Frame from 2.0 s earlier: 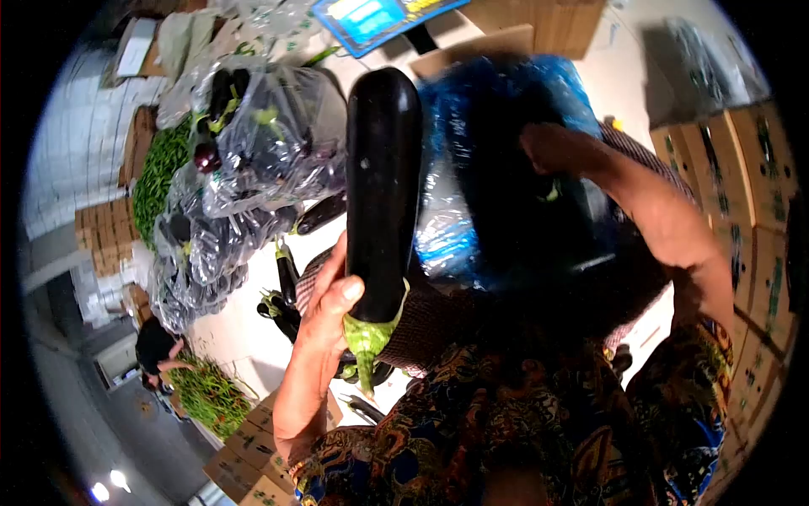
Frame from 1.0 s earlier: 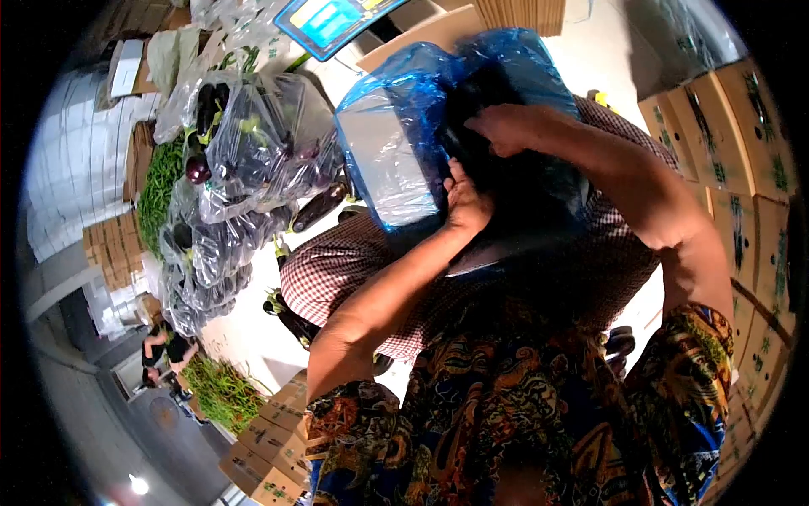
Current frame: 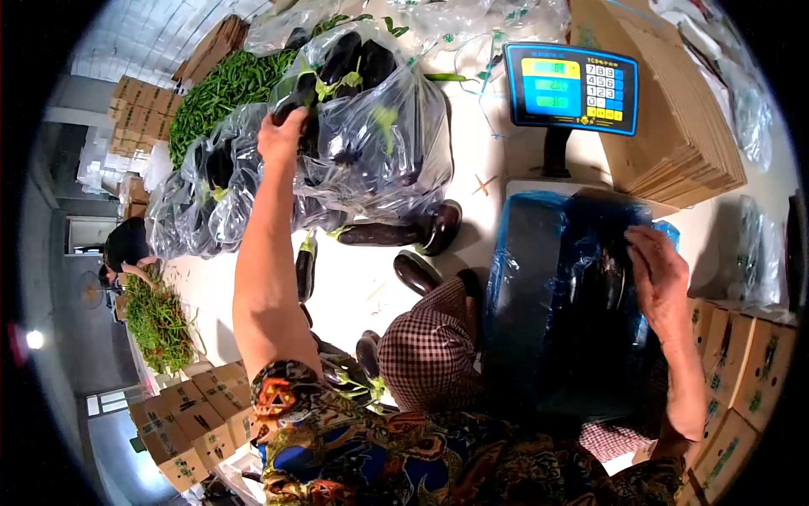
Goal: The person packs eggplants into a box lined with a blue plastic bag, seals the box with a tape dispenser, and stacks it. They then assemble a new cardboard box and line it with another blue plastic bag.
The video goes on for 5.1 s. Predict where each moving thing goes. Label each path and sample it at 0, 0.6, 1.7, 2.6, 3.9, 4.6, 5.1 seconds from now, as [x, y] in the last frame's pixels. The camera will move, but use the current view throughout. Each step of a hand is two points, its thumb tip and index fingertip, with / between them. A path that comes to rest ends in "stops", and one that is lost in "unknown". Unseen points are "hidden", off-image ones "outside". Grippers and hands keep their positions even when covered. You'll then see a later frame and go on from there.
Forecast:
glossy purple eggplant: [295, 104] [355, 178] [606, 318] [614, 313] [605, 313] stops
plump dark eggplant with green stem: [377, 63] [377, 63] [377, 63] [377, 63] [377, 63] [377, 63] [349, 111]
clear plastic bag of eggplants: [373, 120] [373, 120] [373, 120] [373, 120] [363, 139] [365, 141] [377, 135]
blue plastic liner bag: [579, 297] [584, 329] [580, 305] stops
left hand: [298, 111]/[279, 116] [289, 250]/[359, 198] [633, 313]/[629, 295] [517, 217]/[518, 194] [333, 157]/[308, 133] [376, 216]/[372, 212] [364, 140]/[322, 116]
right hand: [637, 252]/[636, 234] [596, 297]/[594, 273] [638, 275]/[636, 248] [623, 314]/[618, 286] [618, 309]/[620, 290] [621, 312]/[618, 289] [623, 315]/[620, 290]

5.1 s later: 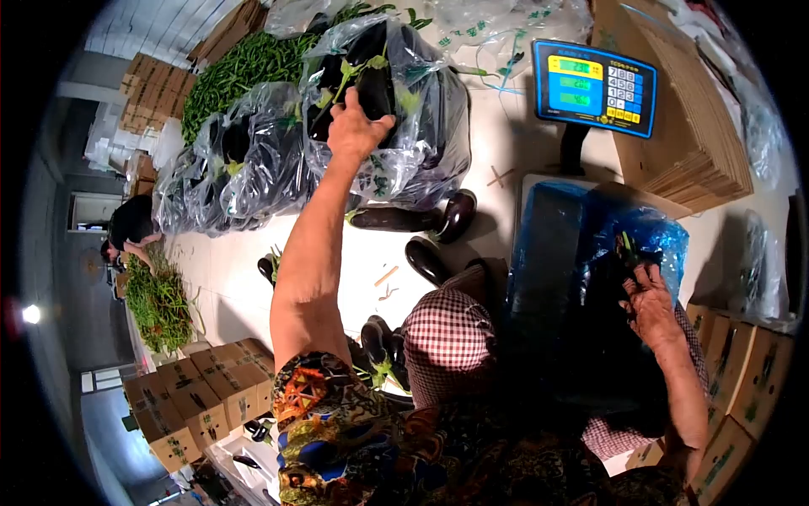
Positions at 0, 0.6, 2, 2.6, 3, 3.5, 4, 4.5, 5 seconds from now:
glossy purple eggplant: [616, 304] [616, 304] [616, 304] [616, 304] [619, 314] [622, 313] [623, 311] [622, 320] [622, 320]
plump dark eggplant with green stem: [375, 91] [290, 209] [607, 321] [599, 315] [609, 314] [598, 295] [604, 294] [601, 304] [601, 304]
blue plastic liner bag: [594, 291] [594, 291] [594, 291] [594, 291] [594, 291] [594, 291] [594, 291] [595, 299] [598, 309]
left hand: [391, 119]/[349, 93] [245, 237]/[331, 176] [613, 295]/[595, 290] [608, 319]/[624, 281] [613, 330]/[624, 300] [591, 345]/[603, 324] [594, 348]/[607, 326] [591, 223]/[594, 189] [598, 237]/[595, 232]
right hand: [632, 310]/[630, 285] [626, 305]/[625, 285] [628, 297]/[627, 280] [626, 302]/[626, 283] [635, 303]/[638, 281] [639, 317]/[642, 289] [644, 315]/[644, 288] [669, 241]/[677, 215] [668, 288]/[667, 285]

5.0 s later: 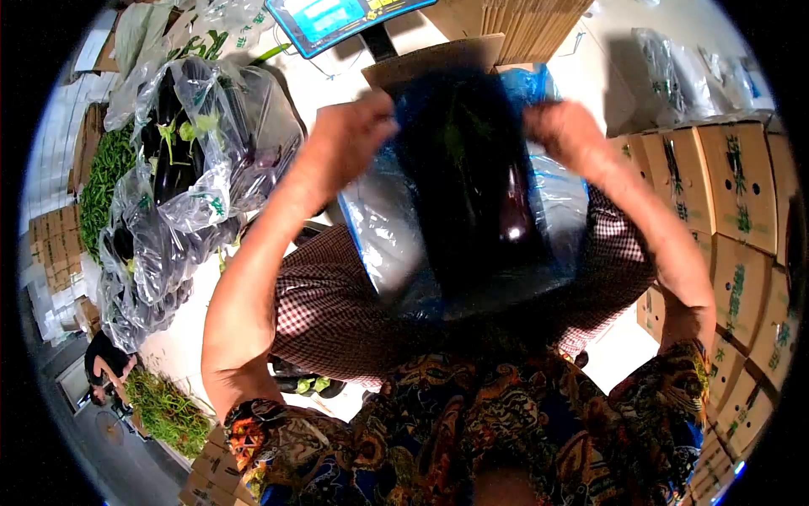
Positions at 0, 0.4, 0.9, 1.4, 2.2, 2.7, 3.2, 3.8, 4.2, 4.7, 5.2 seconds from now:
plump dark eggplant with green stem: [458, 190] [458, 190] [457, 203] [452, 193] [465, 184] [460, 212] [465, 184] [449, 167] [452, 177] [460, 176] [455, 172]
blue plastic liner bag: [463, 196] [468, 198] [455, 197] [457, 195] [461, 207] [493, 190] [502, 209] [502, 209] [502, 209] [502, 209] [496, 204]
left hand: [385, 128]/[382, 125] [393, 159]/[389, 127] [388, 96]/[385, 87] [376, 88]/[377, 76] [482, 167]/[438, 105] [472, 201]/[459, 143] [455, 215]/[491, 207] [450, 194]/[479, 185] [467, 223]/[491, 208] [479, 261]/[453, 243] [456, 264]/[447, 245]
right hand: [535, 129]/[531, 127] [496, 197]/[498, 179] [432, 185]/[461, 127] [436, 170]/[437, 130] [464, 73]/[445, 78] outside [492, 168]/[489, 155] [513, 239]/[498, 227] [505, 232]/[496, 221] [513, 236]/[494, 216] [518, 231]/[499, 214]

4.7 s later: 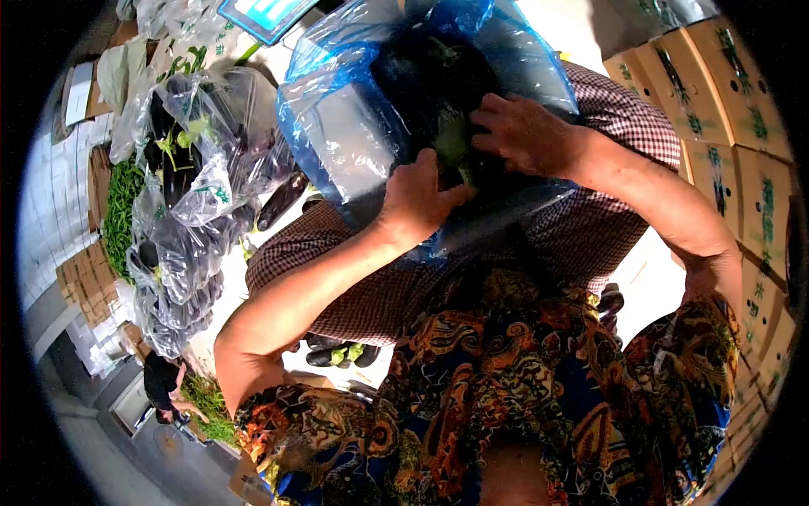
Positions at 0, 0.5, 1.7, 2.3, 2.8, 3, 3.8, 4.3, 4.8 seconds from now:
blue plastic liner bag: [427, 124] [439, 114] [434, 108] [436, 123] [429, 129] [453, 122] [460, 157] [460, 166] [439, 104]
left hand: [465, 191]/[435, 177] [445, 200]/[432, 181] [311, 51]/[300, 41] [304, 87]/[273, 66] [352, 126]/[349, 126] [406, 144]/[406, 118] [436, 270]/[432, 258] [362, 198]/[378, 204] [379, 168]/[355, 112]
right hand: [501, 160]/[475, 143] [506, 155]/[480, 140] outside [512, 16]/outside [476, 48]/[477, 38] [504, 24]/[502, 3] [553, 170]/[568, 166] [549, 70]/[532, 72] [537, 96]/[536, 53]

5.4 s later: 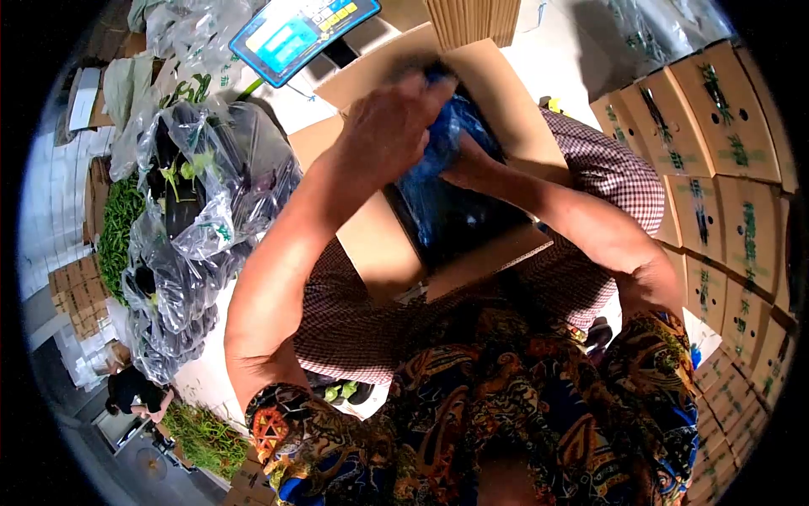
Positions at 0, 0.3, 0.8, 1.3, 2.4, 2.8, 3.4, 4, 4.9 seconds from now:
blue plastic liner bag: [450, 171] [437, 164] [426, 150] [423, 155] [421, 165] [409, 164] [409, 164] [409, 164] hidden
brown cardboard box: [440, 175] [440, 175] [440, 175] [440, 175] [435, 168] [434, 169] [425, 158] [398, 167] [419, 164]
left hand: [419, 132]/[454, 87] [402, 135]/[422, 133] [459, 174]/[461, 164] [466, 236]/[477, 231] [360, 84]/[358, 63] [380, 106]/[383, 98] [411, 192]/[403, 116] [362, 139]/[346, 94] [401, 98]/[385, 65]
right hand: [416, 161]/[403, 147] [452, 171]/[435, 163] [421, 121]/[417, 117] [448, 191]/[451, 183] [459, 214]/[455, 196] [472, 244]/[464, 231] [451, 200]/[453, 138] [430, 193]/[419, 149] [449, 205]/[456, 157]

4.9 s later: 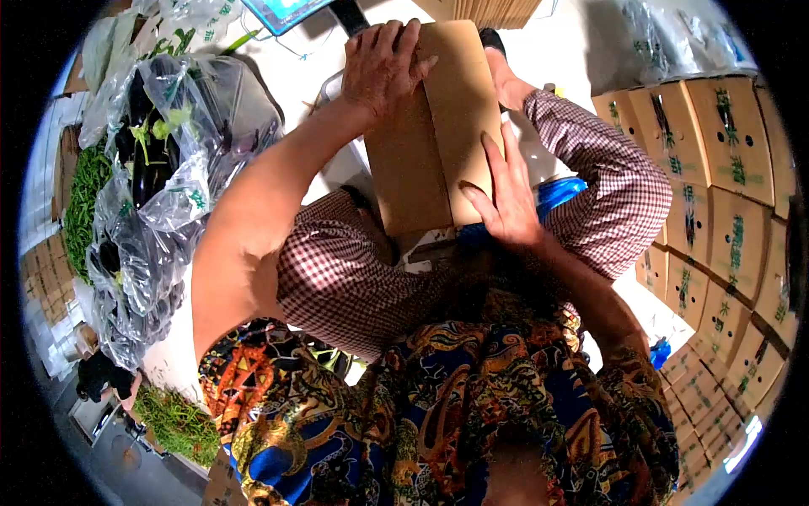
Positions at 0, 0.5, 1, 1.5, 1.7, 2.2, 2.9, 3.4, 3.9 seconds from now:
brown cardboard box: [430, 133] [429, 119] [432, 114] [436, 113] [432, 115] [428, 116] [437, 129] [438, 117] [438, 117]
yellow tape dispenser: [603, 99] [603, 99] [603, 99] [572, 89] [569, 74] outside [327, 55] [258, 94] [226, 124]
left hand: [428, 58]/[417, 21] [417, 40]/[409, 9] [416, 31]/[410, 10] [418, 25]/[418, 6] [420, 24]/[418, 7] [415, 25]/[404, 10] [393, 31]/[383, 11] [328, 89]/[349, 82] [318, 103]/[335, 104]
right hand: [473, 179]/[488, 129] [483, 174]/[490, 129] [597, 113]/[601, 102] [572, 127]/[578, 119] [563, 120]/[573, 112] [630, 49]/[603, 14] [430, 99]/[438, 53] [413, 106]/[412, 56] [406, 111]/[400, 63]

